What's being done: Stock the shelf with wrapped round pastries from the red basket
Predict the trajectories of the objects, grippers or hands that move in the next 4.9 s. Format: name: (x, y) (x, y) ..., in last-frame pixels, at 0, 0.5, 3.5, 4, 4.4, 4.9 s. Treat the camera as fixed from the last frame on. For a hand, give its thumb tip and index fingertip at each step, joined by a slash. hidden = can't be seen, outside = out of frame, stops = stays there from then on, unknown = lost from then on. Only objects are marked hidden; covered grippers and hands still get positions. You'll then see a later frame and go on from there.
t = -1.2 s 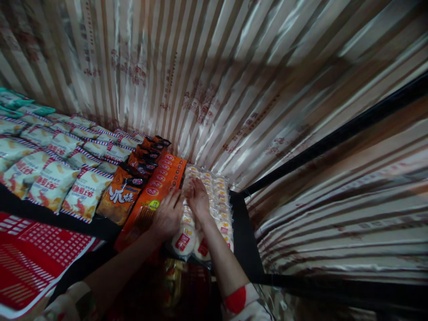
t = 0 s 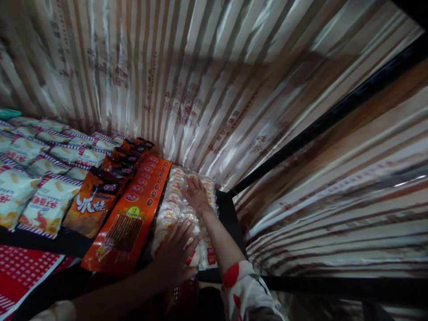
left hand: (193, 269)/(201, 239) (189, 267)/(199, 238) (179, 213)/(181, 194) (177, 211)/(178, 195) (176, 210)/(178, 194) (173, 211)/(175, 195)

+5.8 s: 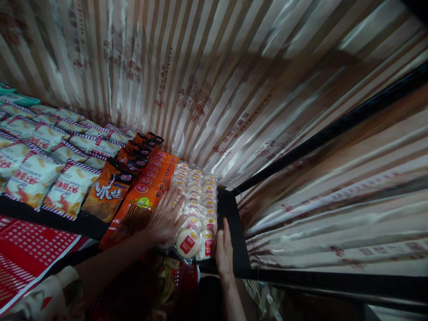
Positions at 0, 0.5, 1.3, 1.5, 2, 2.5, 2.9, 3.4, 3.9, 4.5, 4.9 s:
left hand: (184, 216)/(185, 197) (185, 237)/(187, 214) (182, 283)/(191, 261) (184, 286)/(191, 263) (189, 287)/(191, 263) (185, 269)/(192, 258) (179, 183)/(181, 182) (183, 162)/(183, 162) (181, 161)/(183, 162) (182, 161)/(182, 161) (180, 162)/(178, 162)
right hand: (220, 232)/(226, 220) (201, 243)/(213, 226) (197, 250)/(197, 238) (198, 249)/(197, 236) (200, 234)/(196, 221) (205, 230)/(201, 219) (202, 190)/(197, 186) (194, 165)/(190, 166) stops

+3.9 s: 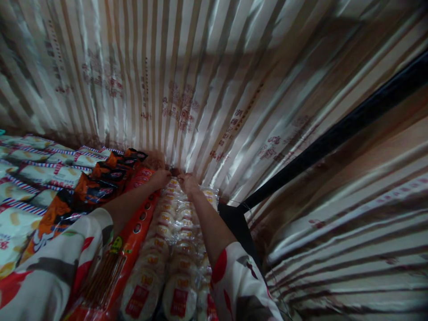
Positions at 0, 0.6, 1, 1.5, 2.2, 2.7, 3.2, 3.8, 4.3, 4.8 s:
left hand: (169, 177)/(172, 178) (169, 177)/(170, 176) (167, 178)/(166, 178) (167, 183)/(169, 184) (167, 184)/(169, 185) (168, 183)/(169, 184) (168, 182)/(170, 183) (166, 181)/(167, 180) (163, 184)/(161, 184) (163, 190)/(165, 191)

